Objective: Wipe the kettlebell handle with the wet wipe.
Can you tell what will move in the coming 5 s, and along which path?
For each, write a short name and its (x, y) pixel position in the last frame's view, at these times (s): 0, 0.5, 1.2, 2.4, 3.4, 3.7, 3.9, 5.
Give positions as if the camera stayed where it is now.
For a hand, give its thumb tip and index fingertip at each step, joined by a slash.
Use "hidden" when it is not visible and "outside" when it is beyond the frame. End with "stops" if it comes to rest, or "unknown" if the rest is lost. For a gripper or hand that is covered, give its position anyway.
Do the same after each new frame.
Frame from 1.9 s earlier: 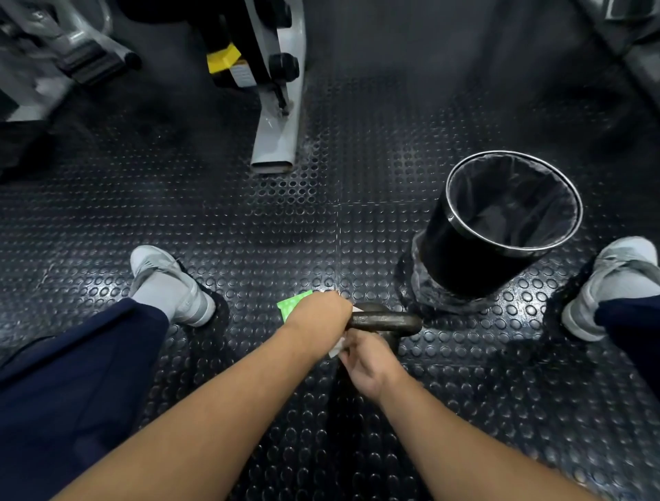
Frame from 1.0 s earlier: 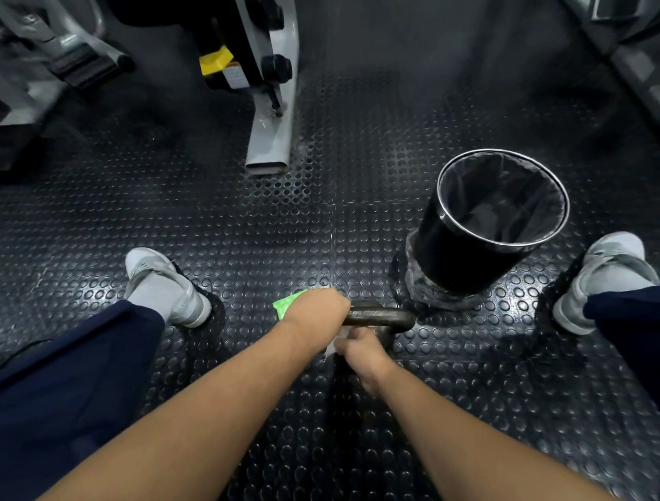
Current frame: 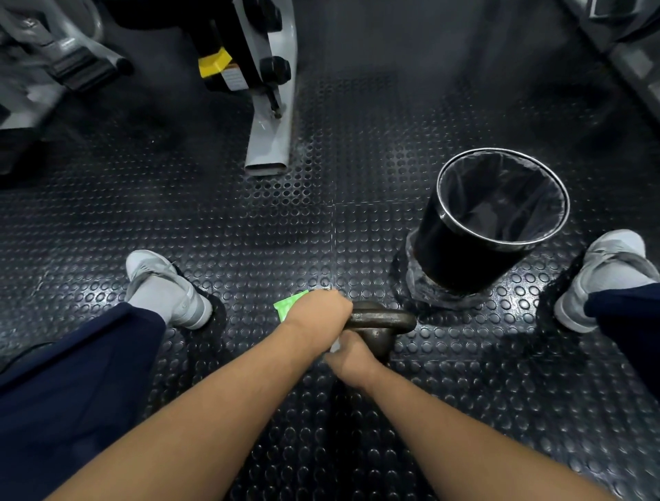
right hand: (321, 359)/(324, 354) (337, 347)/(328, 341) (330, 353)/(328, 344) (332, 368)/(324, 341) (328, 366)/(326, 344) (331, 345)/(332, 350) (334, 350)/(331, 348) (327, 352)/(323, 343)

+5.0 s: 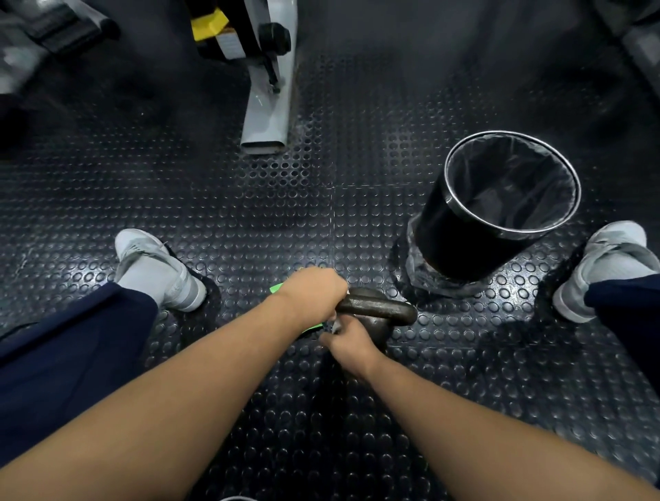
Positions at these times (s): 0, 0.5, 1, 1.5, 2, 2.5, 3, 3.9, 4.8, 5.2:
left hand: (332, 307)/(331, 297) (329, 305)/(331, 296) (324, 299)/(329, 303) (327, 301)/(329, 302) (325, 301)/(328, 299) (324, 300)/(328, 300) (319, 303)/(326, 299) (322, 302)/(327, 294) (316, 302)/(332, 300) (328, 302)/(333, 299)
right hand: (325, 338)/(322, 329) (327, 335)/(319, 323) (326, 333)/(324, 325) (329, 355)/(321, 326) (331, 354)/(323, 327) (332, 352)/(325, 333) (331, 343)/(327, 327) (330, 341)/(326, 329) (326, 357)/(322, 329) (330, 357)/(326, 333)

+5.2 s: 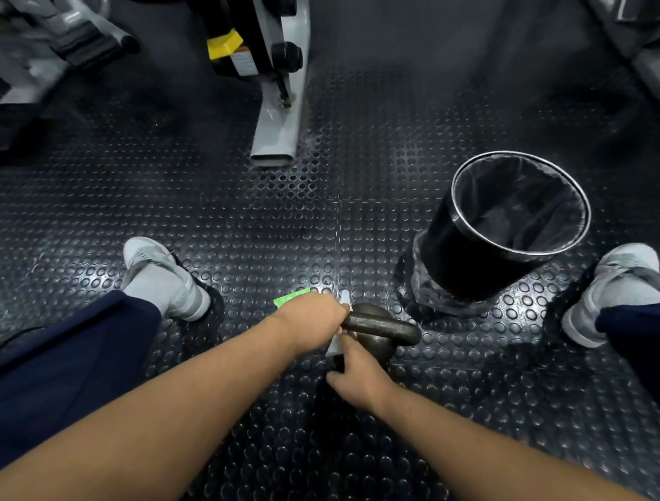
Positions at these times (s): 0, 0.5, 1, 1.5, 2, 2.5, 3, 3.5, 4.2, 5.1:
right hand: (331, 374)/(328, 349) (333, 378)/(331, 351) (328, 374)/(329, 352) (336, 370)/(337, 353) (331, 366)/(335, 346) (330, 366)/(333, 342) (326, 368)/(331, 353) (324, 352)/(320, 347) (330, 360)/(336, 355) (331, 370)/(334, 353)

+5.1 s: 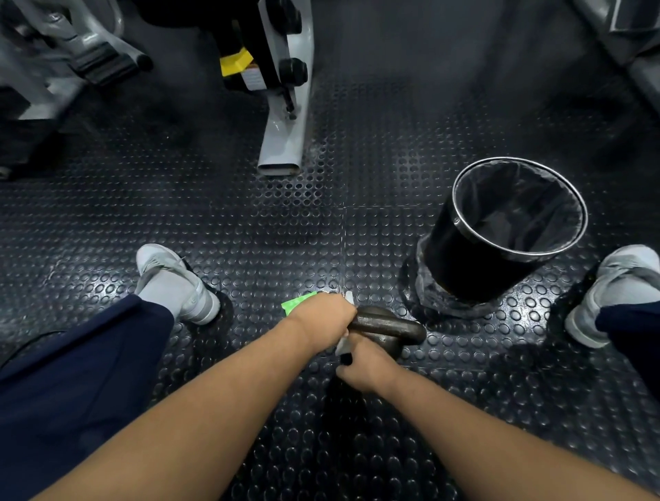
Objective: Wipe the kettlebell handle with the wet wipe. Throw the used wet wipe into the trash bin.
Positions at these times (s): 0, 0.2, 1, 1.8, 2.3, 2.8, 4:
white wet wipe: (344, 343) (345, 340) (344, 348) (341, 347) (348, 345) (347, 356) (588, 188)
left hand: (344, 323)/(341, 314) (342, 321)/(340, 314) (337, 320)/(339, 318) (341, 321)/(340, 314) (338, 322)/(341, 318) (344, 333)/(352, 322) (569, 184)/(561, 169)
right hand: (339, 369)/(342, 353) (335, 361)/(341, 345) (346, 377)/(342, 352) (335, 369)/(333, 341) (341, 348)/(341, 350) (349, 356)/(345, 358) (598, 186)/(614, 170)

